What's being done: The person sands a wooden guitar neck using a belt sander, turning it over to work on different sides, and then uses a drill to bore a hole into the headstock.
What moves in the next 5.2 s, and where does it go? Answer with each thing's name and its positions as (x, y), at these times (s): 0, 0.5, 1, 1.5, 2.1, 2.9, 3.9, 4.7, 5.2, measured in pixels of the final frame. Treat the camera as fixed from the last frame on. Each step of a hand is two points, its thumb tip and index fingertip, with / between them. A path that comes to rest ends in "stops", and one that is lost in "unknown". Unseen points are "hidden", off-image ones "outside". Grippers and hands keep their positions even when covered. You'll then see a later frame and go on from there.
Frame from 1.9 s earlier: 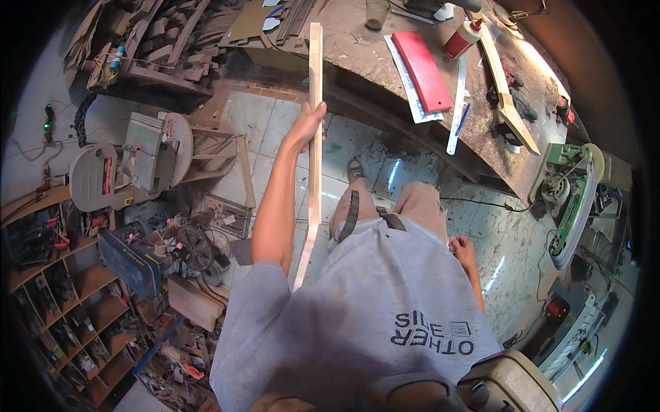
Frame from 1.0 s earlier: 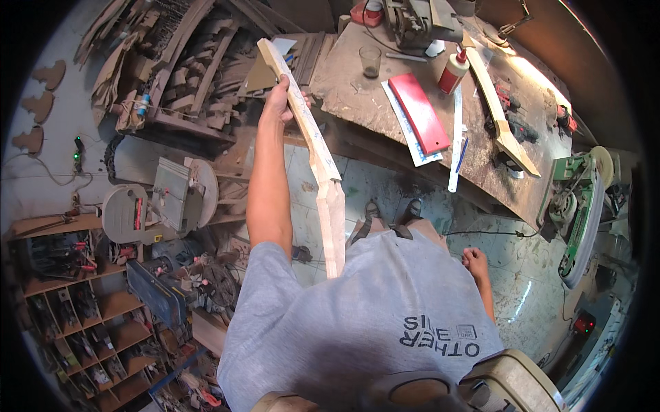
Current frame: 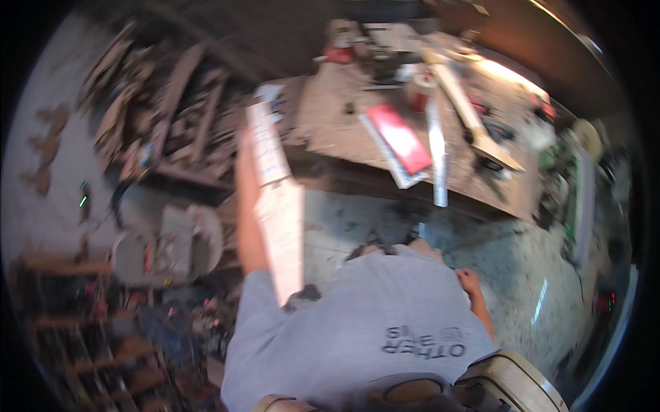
guitar neck with blue vine pattern: (270, 154) (271, 209) (309, 247) (300, 228) (305, 202) (363, 201) (451, 142) (463, 160) (461, 164)
plain wooden guitar neck: (464, 111) (464, 111) (452, 108) (422, 107) (418, 99) stops
black cordless drill: (498, 132) (498, 132) (498, 132) (498, 132) (499, 132) (515, 151) stops
red cordless drill: (478, 105) (478, 105) (478, 105) (478, 105) (478, 105) (480, 103) (548, 163) (526, 204) (524, 208)
left hand: (245, 135)/(266, 132) (246, 149)/(265, 153) (279, 218)/(302, 222) (278, 212)/(301, 218) (293, 198)/(306, 210) (364, 208)/(365, 214) (468, 116)/(462, 132) (473, 128)/(462, 139) (469, 126)/(460, 135)
right hand: (456, 271)/(457, 277) (485, 193)/(493, 190) (465, 166)/(470, 139) (415, 163)/(430, 141) (475, 142)/(493, 134) (460, 121)/(475, 118) (529, 186)/(526, 180) (508, 224)/(505, 219) (506, 225)/(505, 220)

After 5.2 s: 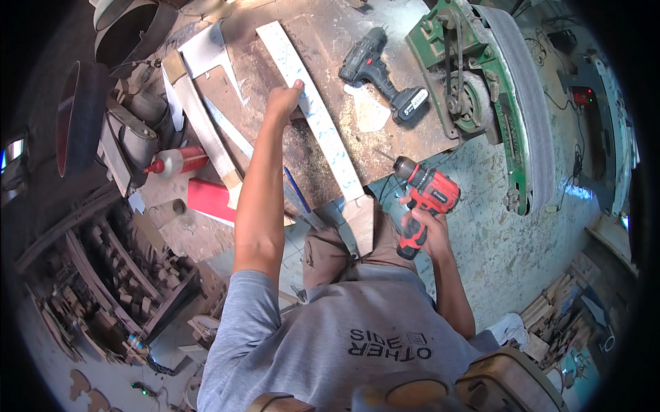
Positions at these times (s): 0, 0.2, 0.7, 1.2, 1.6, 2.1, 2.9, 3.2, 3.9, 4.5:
guitar neck with blue vine pattern: (323, 129) (343, 119) (342, 120) (317, 125) (318, 122) (318, 118) (315, 114) (316, 115) (305, 118) (250, 239)
red cordless drill: (425, 201) (427, 202) (426, 203) (382, 207) (381, 199) (403, 200) (406, 191) (411, 190) (385, 141) (352, 140)
left hand: (298, 80)/(298, 95) (313, 67)/(316, 81) (348, 175)/(347, 164) (328, 151)/(315, 146) (331, 147)/(315, 143) (338, 128)/(309, 130) (338, 128)/(313, 130) (339, 131)/(314, 132) (339, 158)/(317, 153) (296, 260)/(267, 261)
right hand: (414, 210)/(413, 189) (421, 212)/(413, 188) (419, 215)/(413, 196) (372, 216)/(372, 205) (374, 208)/(373, 201) (392, 211)/(390, 196) (398, 206)/(395, 187) (402, 205)/(400, 185) (395, 161)/(393, 130) (344, 149)/(343, 118)

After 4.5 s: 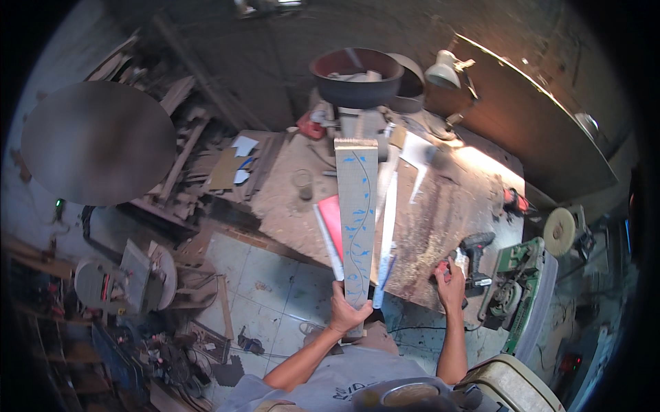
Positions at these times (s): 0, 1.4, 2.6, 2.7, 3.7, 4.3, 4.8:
guitar neck with blue vine pattern: (358, 263) (129, 288) (157, 242) (156, 242) (155, 245) (147, 245) (147, 244)
left hand: (370, 301)/(349, 285) (119, 327)/(112, 319) (131, 306)/(128, 316) (131, 307)/(129, 317) (140, 279)/(137, 283) (148, 254)/(141, 256) (149, 254)/(141, 255)
right hand: (438, 273)/(450, 258) (149, 284)/(141, 278) (159, 248)/(156, 242) (158, 248)/(156, 242) (156, 246)/(154, 240) stops

